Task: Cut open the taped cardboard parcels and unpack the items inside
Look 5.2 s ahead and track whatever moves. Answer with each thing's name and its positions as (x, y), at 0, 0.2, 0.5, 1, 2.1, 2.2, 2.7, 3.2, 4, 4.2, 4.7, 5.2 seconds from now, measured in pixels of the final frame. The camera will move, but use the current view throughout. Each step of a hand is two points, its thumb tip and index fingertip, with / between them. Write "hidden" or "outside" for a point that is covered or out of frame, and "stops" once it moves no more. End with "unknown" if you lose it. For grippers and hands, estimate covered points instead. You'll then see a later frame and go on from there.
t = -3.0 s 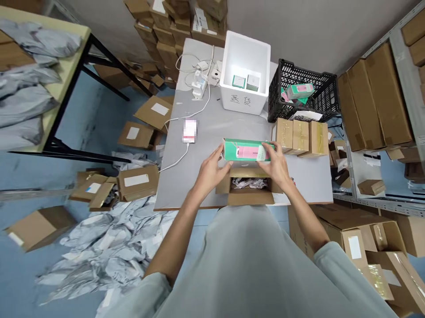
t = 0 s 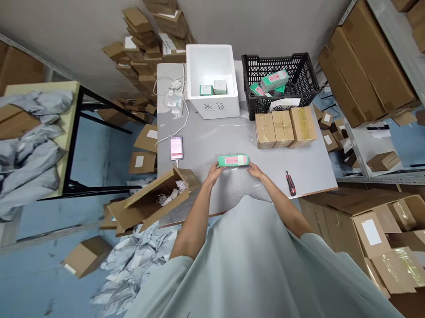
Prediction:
green and pink product box: (234, 161) (235, 165) (239, 166) (239, 171) (229, 173) (231, 174) (230, 169) (227, 171) (234, 171) (236, 171) (243, 171) (257, 172)
left hand: (226, 166)/(222, 160) (224, 171)/(219, 163) (232, 177)/(222, 170) (234, 188)/(235, 184) (219, 167)/(219, 164) (223, 168)/(228, 168) (221, 177)/(227, 171) (225, 179)/(223, 175) (229, 185)/(237, 180) (233, 185)/(237, 182) (245, 186)/(240, 177) (247, 182)/(251, 182)

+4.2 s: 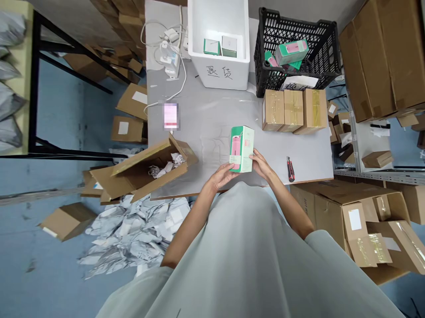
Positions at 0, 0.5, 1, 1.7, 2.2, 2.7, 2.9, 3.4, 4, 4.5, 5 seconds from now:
green and pink product box: (242, 149) (247, 151) (260, 154) (260, 152) (248, 153) (228, 155) (221, 152) (232, 152) (254, 150) (258, 148) (250, 152)
left hand: (236, 164)/(240, 161) (249, 167)/(243, 158) (251, 162)/(254, 163) (257, 168)/(255, 163) (247, 169)/(237, 156) (217, 169)/(229, 165) (217, 169)/(225, 164) (226, 165)/(227, 161) (248, 165)/(253, 161) (257, 163)/(250, 155) (249, 158)/(246, 148)
right hand: (248, 155)/(245, 147) (248, 153)/(251, 143) (264, 155)/(263, 153) (267, 153)/(262, 152) (250, 157)/(251, 147) (233, 160)/(234, 157) (227, 157)/(227, 153) (232, 155)/(237, 147) (259, 154)/(258, 150) (259, 151)/(264, 139) (252, 156)/(257, 142)

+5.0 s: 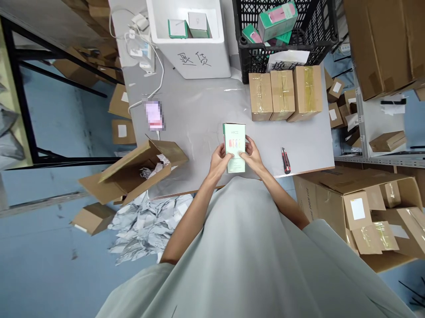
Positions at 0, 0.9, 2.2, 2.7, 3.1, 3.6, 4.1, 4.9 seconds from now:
green and pink product box: (234, 148) (224, 146) (214, 139) (189, 29) outside outside outside (192, 28)
small green box with white top: (177, 29) (177, 29) (177, 29) (177, 29) (175, 19) (178, 34) hidden hidden
small pale green box with white top: (198, 24) (198, 24) (198, 24) (198, 24) (198, 24) (198, 24) (193, 25) (176, 26)
left hand: (233, 155)/(230, 143) (222, 168)/(229, 161) (205, 142)/(200, 117) (194, 54)/(180, 13) (193, 30)/outside (197, 41)/(190, 12) (195, 40)/(189, 24) (175, 45)/(174, 19)
right hand: (236, 152)/(243, 135) (231, 149)/(230, 140) (230, 161)/(227, 154) (201, 45)/(187, 21) outside outside (202, 4)/outside (201, 40)/(195, 33)

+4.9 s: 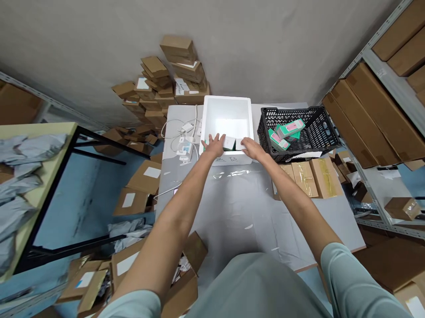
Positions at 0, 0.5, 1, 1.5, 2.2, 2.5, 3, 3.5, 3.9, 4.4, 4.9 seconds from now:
open cardboard box with crumpled paper: (181, 274) (181, 274) (181, 274) (181, 274) (156, 304) outside outside stops
left hand: (222, 151)/(223, 134) (226, 152)/(225, 141) (225, 184)/(226, 169) (181, 317)/(181, 292) outside outside unknown
right hand: (244, 149)/(240, 144) (248, 158)/(243, 145) (245, 179)/(247, 159) (221, 262)/(229, 227) (188, 281)/(194, 284) outside outside outside outside outside (362, 277)/(355, 263)

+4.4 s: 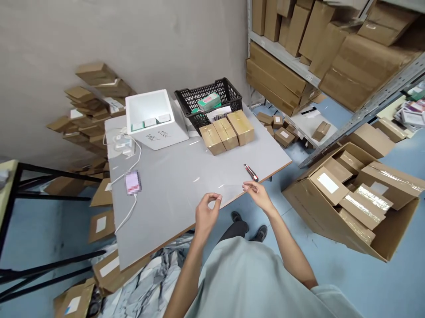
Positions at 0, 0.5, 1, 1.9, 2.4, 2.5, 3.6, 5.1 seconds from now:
taped cardboard parcel with white label: (240, 126) (240, 126) (240, 126) (248, 126) (204, 178) (191, 186) (189, 176) (193, 181)
left hand: (220, 196)/(218, 198) (218, 172)/(217, 176) (219, 162)/(220, 166) (228, 159)/(230, 162) (174, 180)/(181, 181) (164, 186)/(176, 189) (177, 196)/(177, 192) (183, 197)/(180, 193)
right hand: (242, 187)/(242, 185) (247, 163)/(249, 161) (235, 138)/(244, 130) (244, 139)/(255, 129) (216, 183)/(220, 168) (203, 190)/(205, 175) (199, 182)/(205, 175) (206, 176)/(212, 170)

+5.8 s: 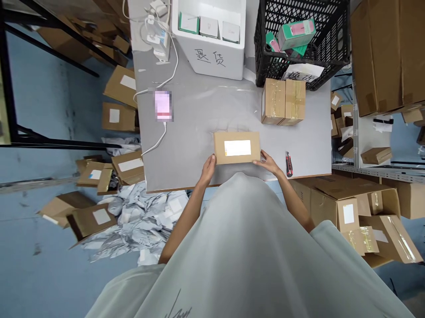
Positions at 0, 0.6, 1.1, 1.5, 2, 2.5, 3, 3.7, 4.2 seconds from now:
taped cardboard parcel with white label: (237, 148) (237, 146) (237, 146) (236, 146) (237, 143) (235, 142) (239, 153) (242, 149) (248, 148)
left hand: (214, 155)/(217, 153) (216, 151)/(214, 146) (212, 149)/(217, 149) (208, 152)/(216, 152) (216, 145)/(214, 142) (214, 148)/(214, 146) (216, 152)/(221, 157) (231, 157)/(229, 149) (233, 160)/(237, 157)
right hand: (251, 161)/(256, 147) (259, 151)/(258, 143) (254, 157)/(256, 145) (255, 156)/(255, 147) (256, 138)/(255, 138) unknown

